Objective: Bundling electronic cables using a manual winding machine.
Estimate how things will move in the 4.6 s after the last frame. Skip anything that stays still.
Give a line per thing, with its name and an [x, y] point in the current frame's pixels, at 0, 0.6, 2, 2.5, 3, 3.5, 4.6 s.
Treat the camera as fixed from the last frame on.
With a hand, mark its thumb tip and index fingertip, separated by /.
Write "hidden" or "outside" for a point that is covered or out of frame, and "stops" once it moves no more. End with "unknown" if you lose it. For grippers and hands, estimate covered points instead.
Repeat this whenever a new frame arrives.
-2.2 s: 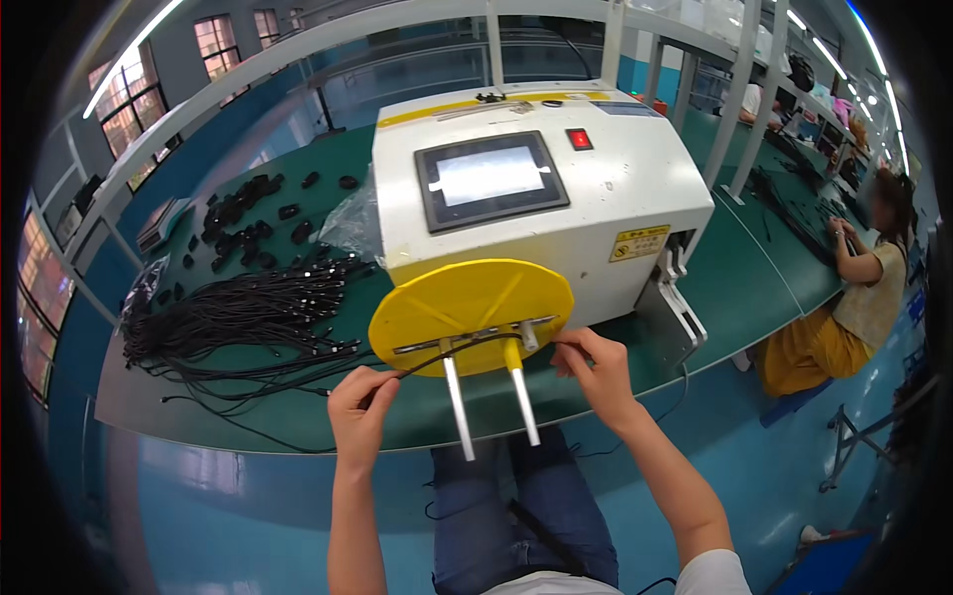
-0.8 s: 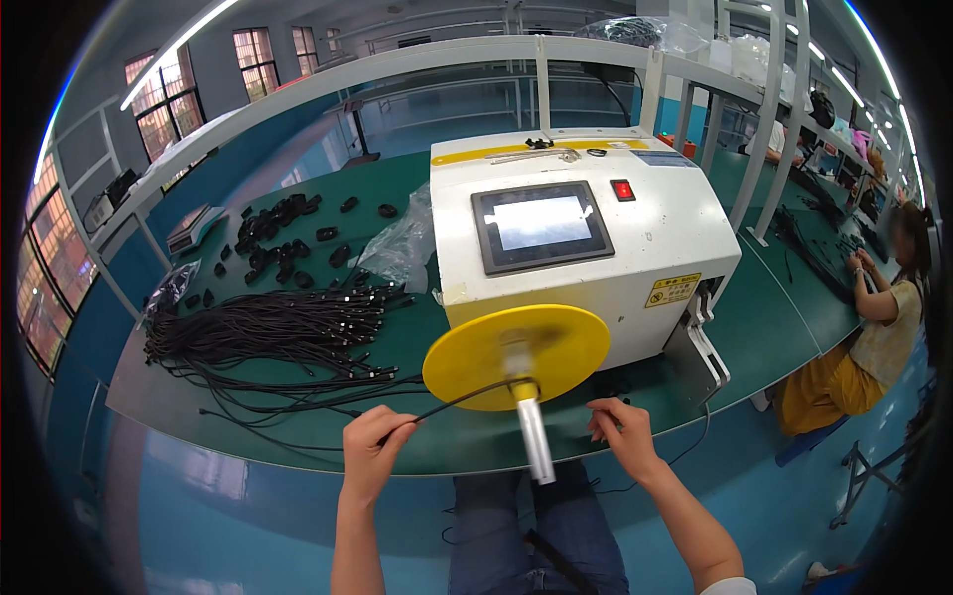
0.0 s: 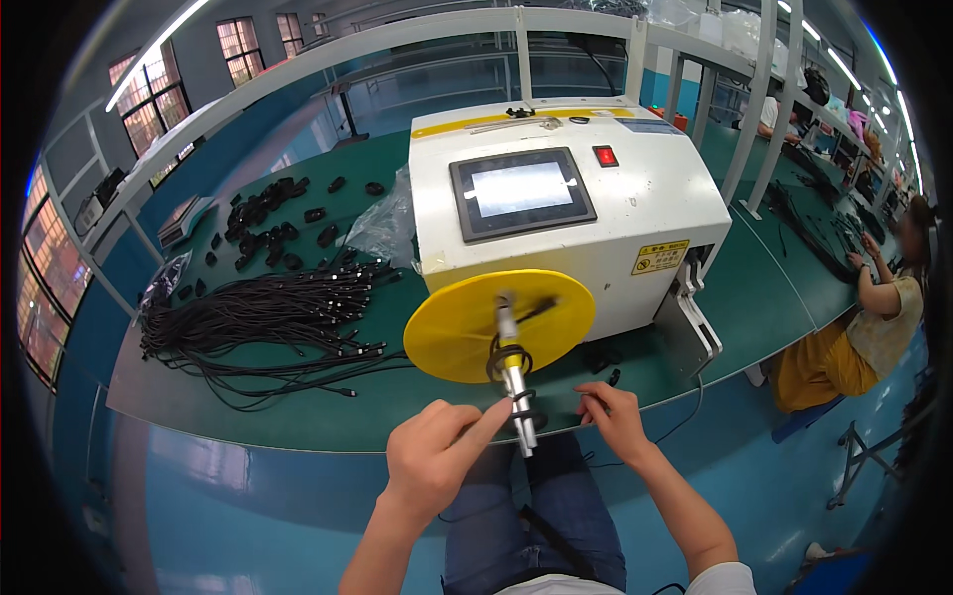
black cable: [515, 381] [514, 386] [516, 391] [546, 404] [538, 371] [530, 381] [528, 396]
left hand: [482, 433]/[501, 405] [522, 443]/[539, 427] [481, 442]/[486, 428] [533, 415]/[524, 345] [513, 403]/[514, 342] [511, 413]/[506, 341] [516, 418]/[515, 344]
right hand: [587, 397]/[577, 390] [562, 430]/[558, 411] [555, 425]/[546, 421] [556, 425]/[542, 419] [568, 362]/[565, 343] [542, 355]/[540, 344] [528, 375]/[530, 363]

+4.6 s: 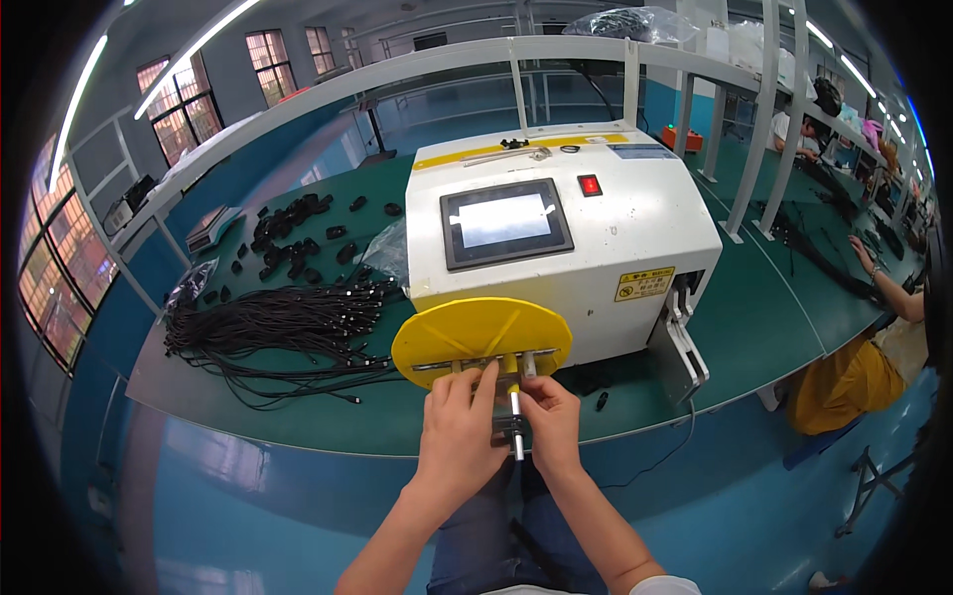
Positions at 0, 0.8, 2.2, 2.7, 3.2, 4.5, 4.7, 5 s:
black cable: [508, 414] [515, 426] [480, 506] [500, 495] [503, 510] [562, 456] [580, 412] [583, 401]
left hand: [494, 433]/[493, 364] [494, 432]/[500, 407] [498, 512]/[505, 501] [526, 510]/[530, 502] [526, 510]/[526, 508] [573, 464]/[577, 434] [597, 422]/[593, 408] [599, 406]/[588, 407]
right hand: [512, 394]/[514, 383] [523, 437]/[519, 420] [525, 469]/[511, 461] [522, 492]/[502, 472] [515, 501]/[499, 477] [609, 383]/[613, 389] [606, 387]/[608, 394] [600, 397]/[599, 403]

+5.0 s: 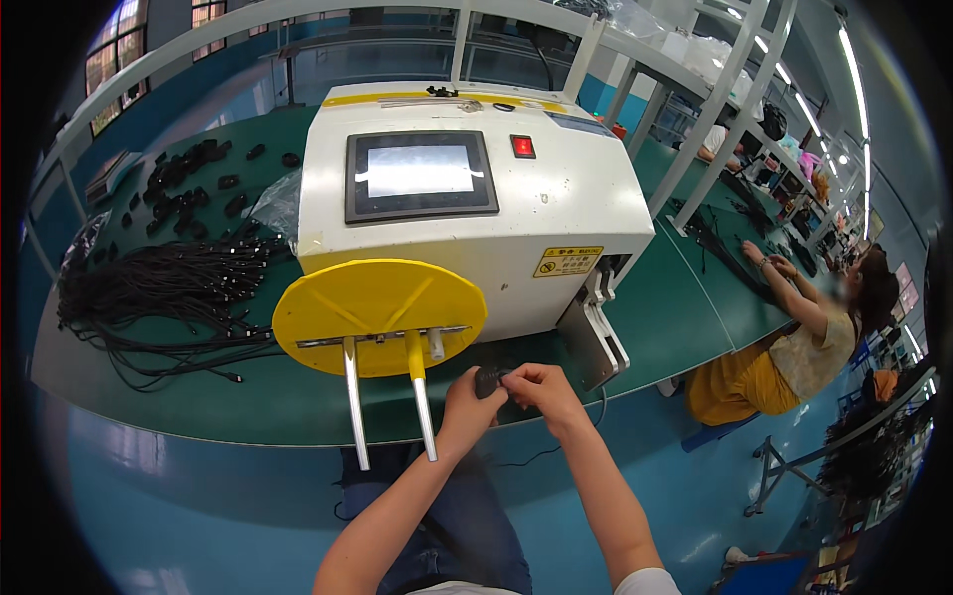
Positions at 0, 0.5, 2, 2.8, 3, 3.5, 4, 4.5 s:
black cable: [487, 382] [475, 382] [478, 473] [452, 465] [451, 463] stops
thin black cable tie: [502, 376] [500, 376] [494, 431] [463, 468] [463, 465] hidden hidden hidden
left hand: [505, 388]/[493, 389] [494, 391]/[483, 386] [476, 489]/[475, 465] [460, 480]/[448, 453] [458, 477]/[444, 453] [469, 484]/[461, 441] [471, 485]/[458, 442] [469, 470]/[445, 425]
right hand: [506, 379]/[504, 384] [510, 372]/[511, 380] [502, 421]/[501, 424] [470, 472]/[460, 468] [467, 473]/[458, 473] [471, 469]/[461, 463] [458, 473]/[447, 466] [463, 455]/[451, 458]

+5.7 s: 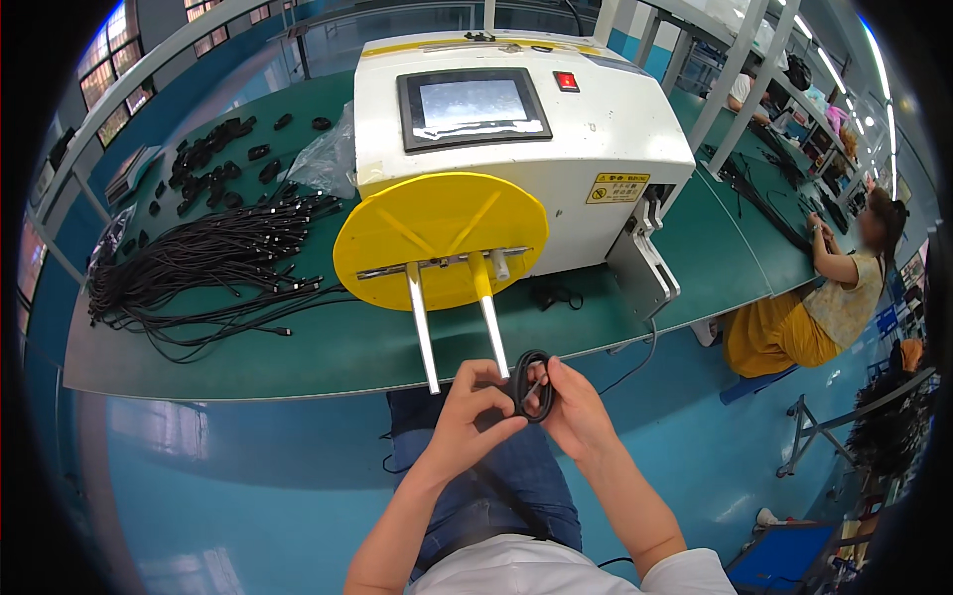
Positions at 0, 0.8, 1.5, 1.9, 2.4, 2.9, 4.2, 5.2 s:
black cable: [532, 387] [511, 394] [512, 399] [517, 390] [509, 410] [505, 408] [477, 402] [466, 409]
left hand: [515, 413]/[502, 402] [524, 421]/[515, 361] [516, 430]/[502, 408] [499, 411]/[496, 392] [480, 405]/[490, 396] [468, 399]/[468, 387] [467, 414]/[468, 418] [465, 422]/[451, 382]
right hand: [552, 359]/[540, 381] [526, 404]/[527, 403] [524, 407]/[518, 403] [532, 395]/[521, 388] [527, 410]/[514, 406] [527, 412]/[513, 405] [474, 416]/[471, 403] [479, 414]/[468, 370]

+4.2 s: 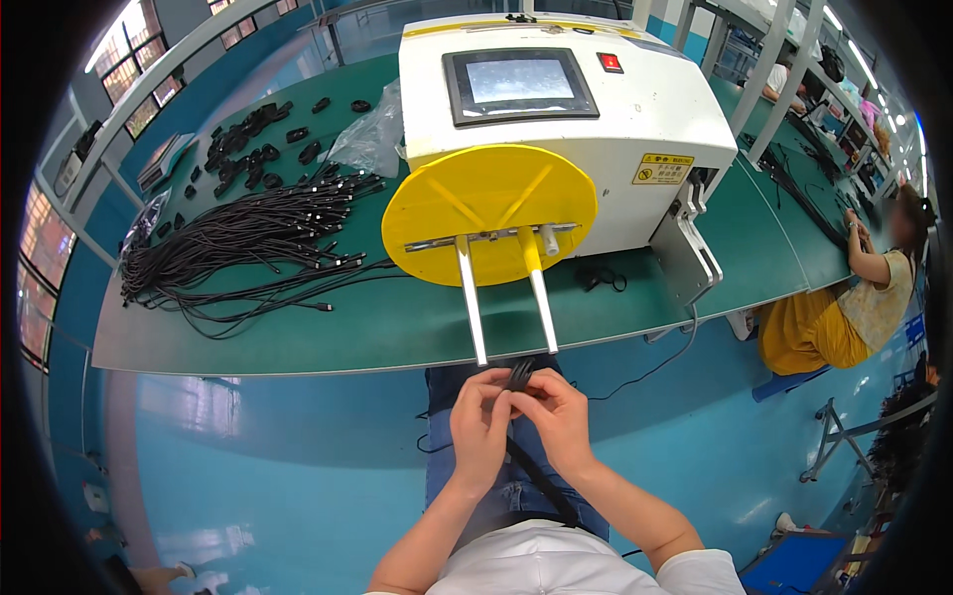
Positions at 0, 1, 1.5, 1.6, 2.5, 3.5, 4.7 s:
black cable: [518, 381] [505, 389] [502, 387] [500, 386] [490, 402] [469, 400] [433, 388]
left hand: [508, 393]/[508, 397] [505, 402]/[493, 360] [466, 366]/[500, 356] [461, 364]/[500, 355] [476, 399]/[479, 365] [487, 405]/[488, 379] [416, 377]/[421, 357]
right hand: [515, 395]/[512, 382] [519, 394]/[511, 349] [529, 372]/[513, 351] [529, 371]/[513, 348] [515, 392]/[497, 370] [522, 367]/[518, 346] [461, 420]/[458, 389]

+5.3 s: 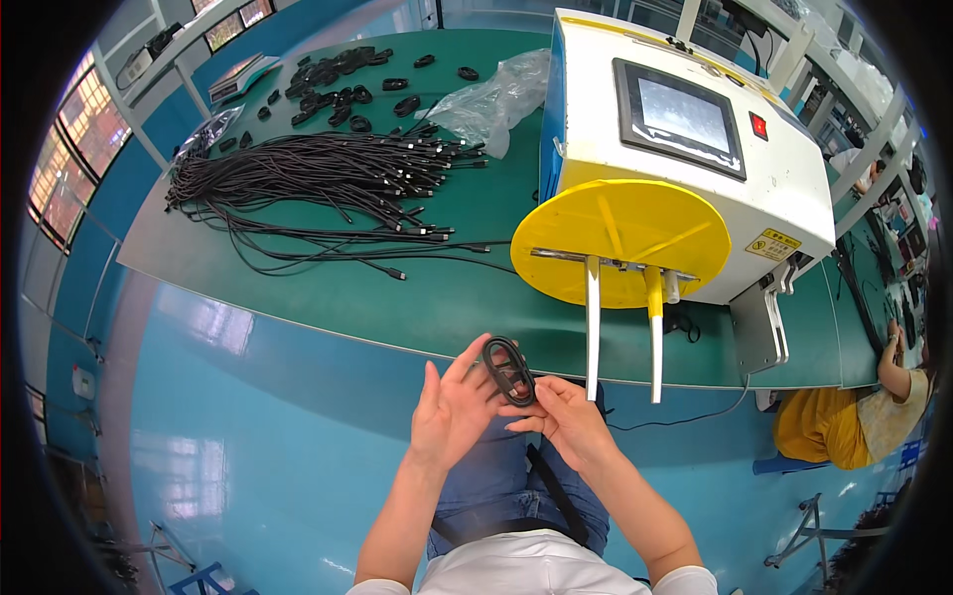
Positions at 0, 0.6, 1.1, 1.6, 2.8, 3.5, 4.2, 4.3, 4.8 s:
black cable: [508, 372] [494, 371] [444, 345] [448, 265] [428, 110] stops
black cable: [302, 263] [302, 263] [302, 263] [302, 263] [363, 273] [350, 312] [599, 382] [549, 298] [577, 222]
left hand: [425, 359]/[486, 334] [476, 370]/[485, 336] [419, 331]/[445, 315] [412, 218]/[441, 214] [388, 280]/[377, 274] [424, 334]/[410, 307] [696, 435]/[729, 415] [669, 363]/[690, 342] [604, 234]/[610, 226]
right hand: [540, 380]/[519, 388] [520, 392]/[513, 377] [529, 361]/[530, 334] [530, 355]/[527, 335] [521, 351]/[517, 330] [442, 344]/[435, 347] [777, 459]/[757, 477] [766, 388]/[750, 405] [651, 326]/[654, 314]

